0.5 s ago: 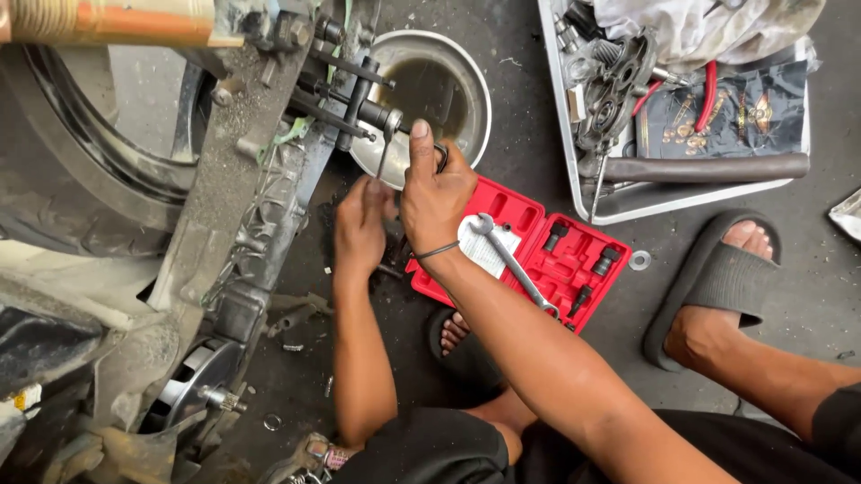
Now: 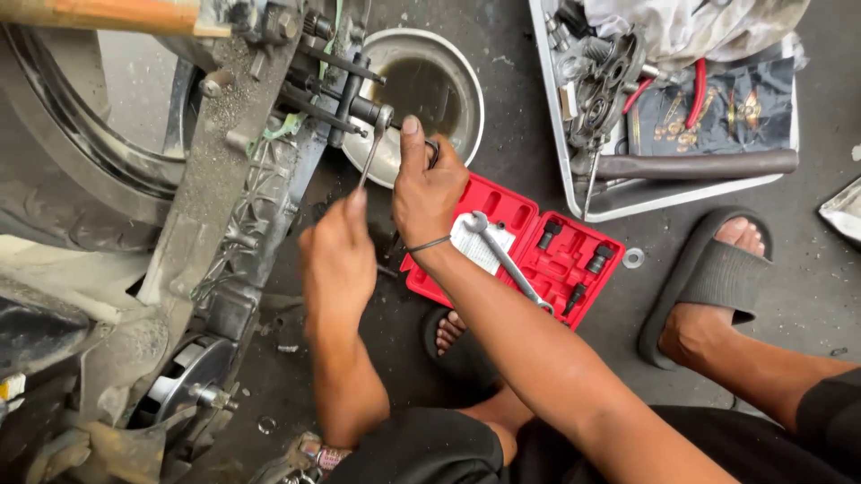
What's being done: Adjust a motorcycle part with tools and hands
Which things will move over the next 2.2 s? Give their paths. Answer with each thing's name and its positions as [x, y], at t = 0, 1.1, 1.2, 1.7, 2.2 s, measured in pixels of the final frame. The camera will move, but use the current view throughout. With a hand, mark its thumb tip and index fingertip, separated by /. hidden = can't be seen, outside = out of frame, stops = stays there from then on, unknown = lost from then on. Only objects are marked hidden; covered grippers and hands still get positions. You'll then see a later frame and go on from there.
slim silver combination wrench: [367, 167] [381, 178] [388, 173] [372, 191] [366, 190]
left hand: [346, 194]/[361, 236] [376, 195]/[385, 208] [386, 184]/[394, 196] [367, 218]/[371, 226] [352, 241]/[351, 266]

